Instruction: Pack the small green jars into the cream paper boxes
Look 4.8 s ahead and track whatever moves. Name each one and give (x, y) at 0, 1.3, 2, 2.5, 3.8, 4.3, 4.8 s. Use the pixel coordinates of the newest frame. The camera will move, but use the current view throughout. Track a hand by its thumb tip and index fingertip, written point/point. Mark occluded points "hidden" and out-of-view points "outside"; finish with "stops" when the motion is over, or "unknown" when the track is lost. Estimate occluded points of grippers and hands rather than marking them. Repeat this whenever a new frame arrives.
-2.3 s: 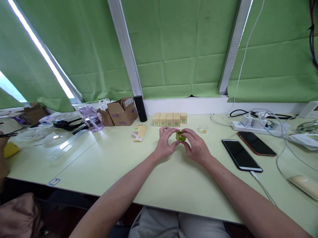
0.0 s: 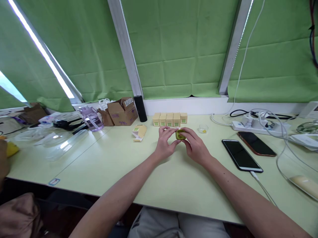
green jar lid: (180, 136) (181, 138) (177, 135) (171, 131) stops
small white jar insert: hidden hidden hidden (178, 130) (185, 130) stops
left hand: (180, 140)/(179, 130) (179, 142)/(183, 132) (177, 140)/(176, 131) (174, 137)/(170, 128) stops
right hand: (185, 139)/(178, 135) (185, 133)/(185, 140) (186, 136)/(185, 138) (182, 134)/(180, 127) (188, 128)/(186, 130) (185, 133)/(188, 130) (185, 133)/(187, 130)

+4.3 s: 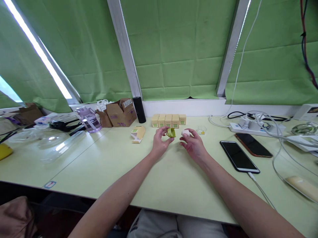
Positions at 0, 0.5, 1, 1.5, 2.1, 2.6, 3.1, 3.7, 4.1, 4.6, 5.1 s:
green jar lid: (171, 133) (171, 134) (173, 135) (175, 136) (176, 137) (177, 136) (176, 135) stops
small white jar insert: (185, 133) (185, 134) (180, 135) (180, 136) (180, 136) (181, 136) (180, 136) (177, 135) stops
left hand: (174, 139)/(169, 129) (173, 139)/(169, 129) (175, 141)/(173, 131) (176, 142)/(175, 133) (177, 143)/(176, 134) (180, 143)/(176, 131) (178, 140)/(176, 129) (176, 136)/(176, 129) (178, 139)/(180, 132) (179, 137)/(180, 131) (178, 136)/(178, 129)
right hand: (183, 134)/(187, 131) (183, 134)/(185, 131) (179, 134)/(180, 132) (178, 135)/(177, 133) (179, 134)/(177, 134) (180, 133)/(180, 134) (179, 134)/(180, 135) (179, 140)/(177, 131) (180, 140)/(174, 135) stops

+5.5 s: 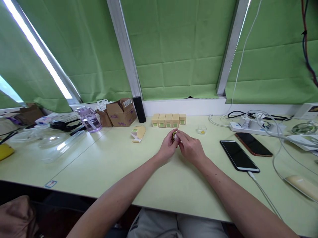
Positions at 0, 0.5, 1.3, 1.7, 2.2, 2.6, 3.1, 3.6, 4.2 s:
small white jar insert: (176, 137) (176, 137) (177, 136) (180, 133) (181, 132) (179, 132) (175, 130) hidden hidden
left hand: (181, 137)/(178, 130) (181, 136)/(179, 131) (180, 137)/(177, 128) (177, 137)/(172, 126) (178, 141)/(174, 130) (175, 138)/(173, 130) (172, 131)/(172, 129) (173, 132)/(171, 129) (174, 139)/(175, 131)
right hand: (182, 140)/(175, 134) (182, 140)/(175, 135) (181, 141)/(177, 130) (178, 137)/(180, 130) (179, 133)/(182, 132) (178, 133)/(180, 133) (189, 132)/(189, 132) (201, 131)/(204, 128) (201, 136)/(207, 124)

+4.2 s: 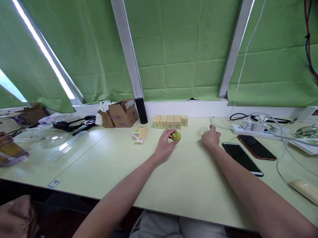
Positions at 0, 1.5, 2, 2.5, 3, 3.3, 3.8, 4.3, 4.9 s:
green jar lid: (176, 136) (171, 132) (173, 133) (176, 133) (179, 135) (180, 137) (182, 136) (183, 135) (185, 134)
small clear jar: (204, 132) (185, 143) (184, 142) (182, 139) (182, 140) (181, 142) (182, 141) (183, 140) (187, 139)
left hand: (177, 141)/(178, 132) (171, 132)/(171, 130) (174, 134)/(173, 128) (177, 136)/(176, 129) (177, 137)/(179, 131) (177, 136)/(180, 132) (182, 140)/(180, 133) (181, 139)/(179, 132) (175, 135)/(176, 133)
right hand: (204, 138)/(210, 126) (182, 143)/(188, 138) (187, 137)/(186, 136) (187, 137)/(185, 135) (183, 140)/(185, 138) (182, 143)/(185, 136) (182, 141)/(185, 133) (183, 139)/(184, 132) (190, 136)/(186, 135)

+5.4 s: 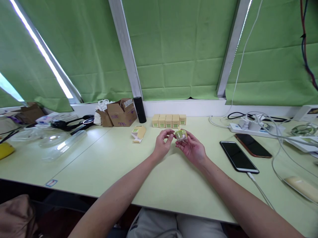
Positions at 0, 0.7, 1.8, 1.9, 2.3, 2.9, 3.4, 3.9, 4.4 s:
green jar lid: (180, 134) (179, 135) (172, 141) stops
small clear jar: (181, 138) (180, 139) (172, 145) stops
open cream paper box: (138, 134) (138, 134) (138, 134) (138, 134) (138, 134) (140, 128) (174, 128) (184, 128) (179, 130)
left hand: (173, 134)/(174, 133) (179, 142)/(177, 131) (175, 146)/(174, 139) (175, 146)/(174, 139) (163, 131)/(159, 125) (142, 133)/(138, 123) (173, 136)/(173, 124) (178, 129)/(174, 120) (178, 140)/(175, 127)
right hand: (186, 136)/(183, 131) (180, 143)/(186, 130) (186, 141)/(190, 131) (186, 142)/(189, 131) (186, 141)/(190, 131) (186, 139)/(189, 130) (176, 137)/(181, 129) (185, 134)/(188, 127) (187, 139)/(188, 124)

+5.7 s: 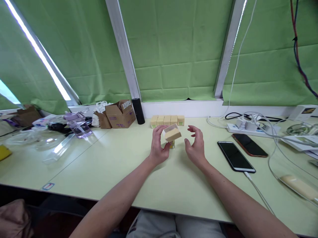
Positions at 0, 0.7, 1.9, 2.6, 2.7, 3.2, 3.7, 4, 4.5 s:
left hand: (171, 140)/(167, 128) (167, 132)/(159, 126) (173, 138)/(171, 131) (174, 138)/(172, 133) (174, 138)/(172, 133) (174, 143)/(174, 128) (174, 141)/(170, 130) (173, 139)/(168, 131) (172, 138)/(168, 132)
right hand: (187, 140)/(188, 127) (181, 143)/(178, 130) (179, 142)/(178, 131) (179, 139)/(179, 132) (179, 139)/(179, 132) (181, 136)/(181, 130) (179, 138)/(178, 131) (179, 139)/(177, 131) (177, 141)/(177, 132)

